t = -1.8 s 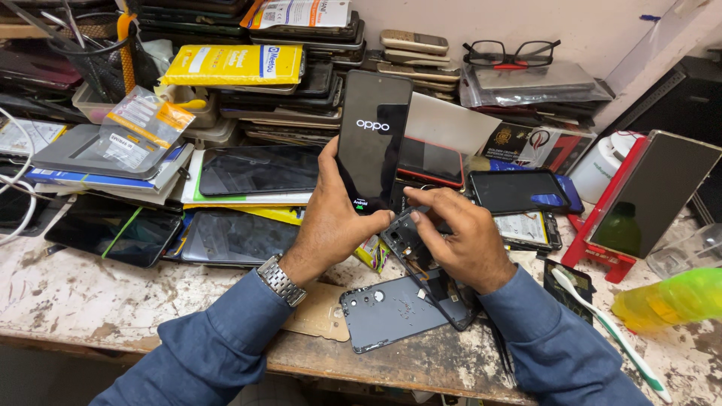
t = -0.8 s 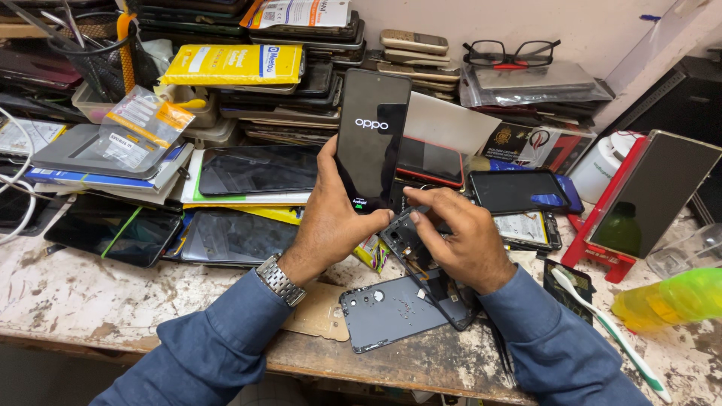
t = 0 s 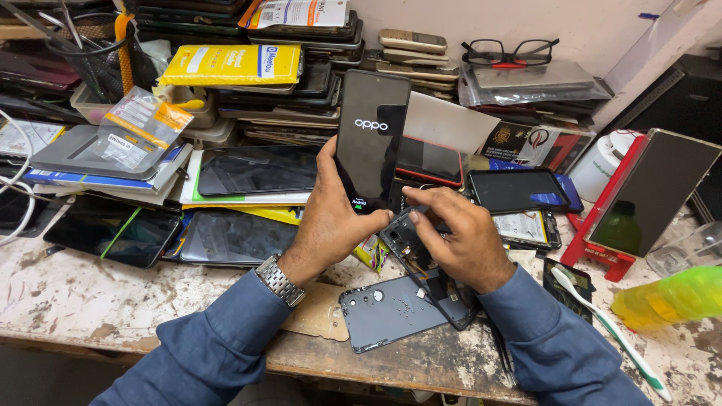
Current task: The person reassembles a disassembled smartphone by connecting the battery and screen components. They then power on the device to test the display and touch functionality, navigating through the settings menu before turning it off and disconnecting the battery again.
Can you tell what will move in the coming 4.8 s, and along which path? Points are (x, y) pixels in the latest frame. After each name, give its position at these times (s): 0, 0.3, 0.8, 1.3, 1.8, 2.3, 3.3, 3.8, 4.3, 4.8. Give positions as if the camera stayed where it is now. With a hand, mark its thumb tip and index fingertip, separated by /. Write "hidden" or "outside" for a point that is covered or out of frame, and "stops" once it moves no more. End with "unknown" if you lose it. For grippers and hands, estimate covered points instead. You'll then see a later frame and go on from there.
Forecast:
right hand: (414, 217)/(406, 189) (413, 217)/(406, 188) (415, 217)/(407, 189) (409, 211)/(403, 184) (411, 213)/(405, 185) (413, 215)/(407, 187) (415, 216)/(408, 191) (416, 217)/(409, 200) (444, 194)/(465, 201) (451, 193)/(478, 215)

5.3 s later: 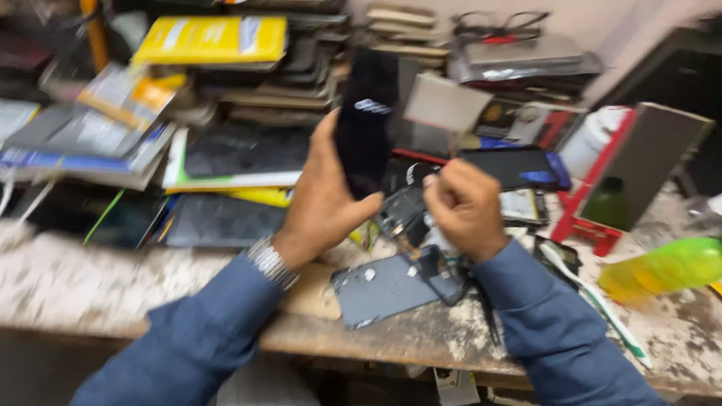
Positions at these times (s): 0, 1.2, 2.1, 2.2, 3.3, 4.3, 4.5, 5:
black Oppo smartphone: (368, 124) (383, 131) (388, 136) (395, 139) (396, 144) stops
left hand: (378, 192)/(331, 103) (396, 207)/(345, 118) (398, 210)/(355, 125) (403, 214)/(359, 123) (402, 221)/(361, 126) stops

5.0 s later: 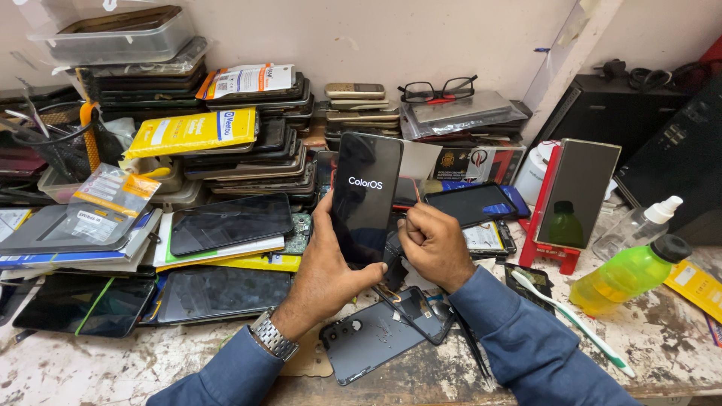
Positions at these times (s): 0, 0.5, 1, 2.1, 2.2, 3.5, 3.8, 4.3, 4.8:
black Oppo smartphone: (365, 198) (364, 198) (351, 191) (333, 185) (339, 186) (350, 190) (350, 190) (341, 181) (331, 192)
left hand: (381, 267)/(334, 185) (381, 266)/(333, 185) (381, 262)/(335, 190) (367, 239)/(325, 191) (371, 244)/(320, 189) (375, 248)/(327, 188) (375, 248)/(326, 189) (363, 248)/(340, 192) (319, 269)/(360, 194)

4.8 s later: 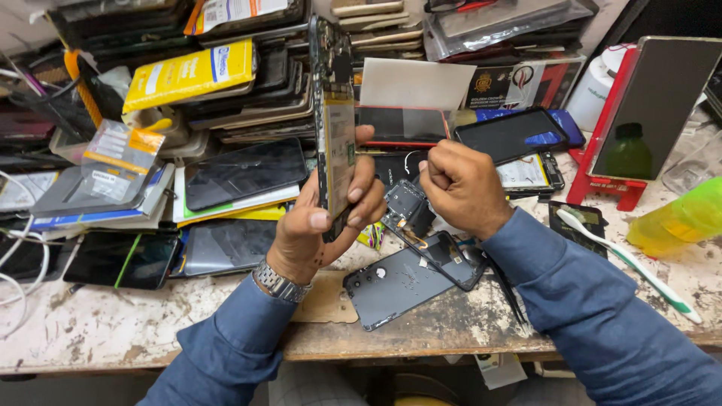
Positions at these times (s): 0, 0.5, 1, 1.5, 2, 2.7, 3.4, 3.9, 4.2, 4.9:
black Oppo smartphone: (334, 130) (348, 118) (344, 125) (340, 126) (337, 126) (343, 122) (347, 126) (361, 136) stops
left hand: (324, 218)/(371, 130) (382, 188)/(346, 131) (385, 184)/(330, 131) (382, 185)/(324, 133) (380, 186)/(323, 133) (373, 186)/(308, 128) (377, 190)/(315, 132) (381, 200)/(324, 138) stops
right hand: (421, 166)/(448, 179) (391, 198)/(402, 192) (386, 206)/(386, 200) (386, 205)/(385, 199) (387, 205)/(387, 197) (398, 185)/(390, 174) (410, 167)/(402, 161) stops

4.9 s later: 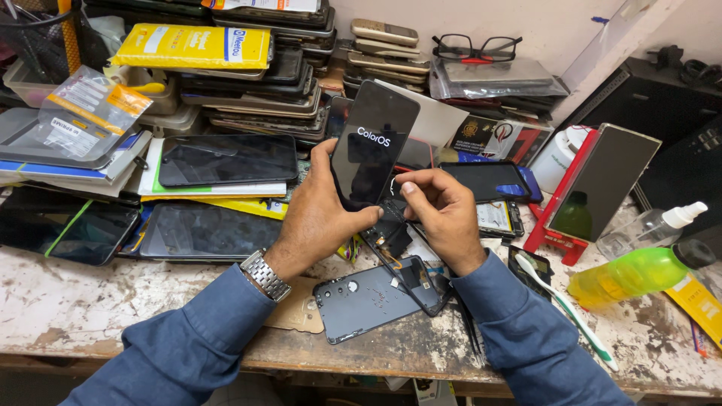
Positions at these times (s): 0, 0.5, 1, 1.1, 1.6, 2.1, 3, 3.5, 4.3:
black Oppo smartphone: (371, 145) (370, 145) (373, 145) (376, 146) (382, 150) (381, 147) (408, 158) (412, 163) (405, 159)
left hand: (376, 213)/(331, 139) (376, 211)/(332, 138) (381, 210)/(337, 132) (384, 212)/(339, 126) (390, 229)/(342, 118) (387, 221)/(343, 120) (393, 234)/(369, 134) (395, 236)/(375, 137) (398, 234)/(368, 136)
right hand: (406, 187)/(399, 180) (405, 188)/(399, 182) (388, 204)/(384, 197) (389, 204)/(385, 201) (399, 196)/(394, 196) (401, 193)/(390, 193) (392, 202)/(397, 157) (410, 177)/(396, 166) (432, 170)/(405, 151)

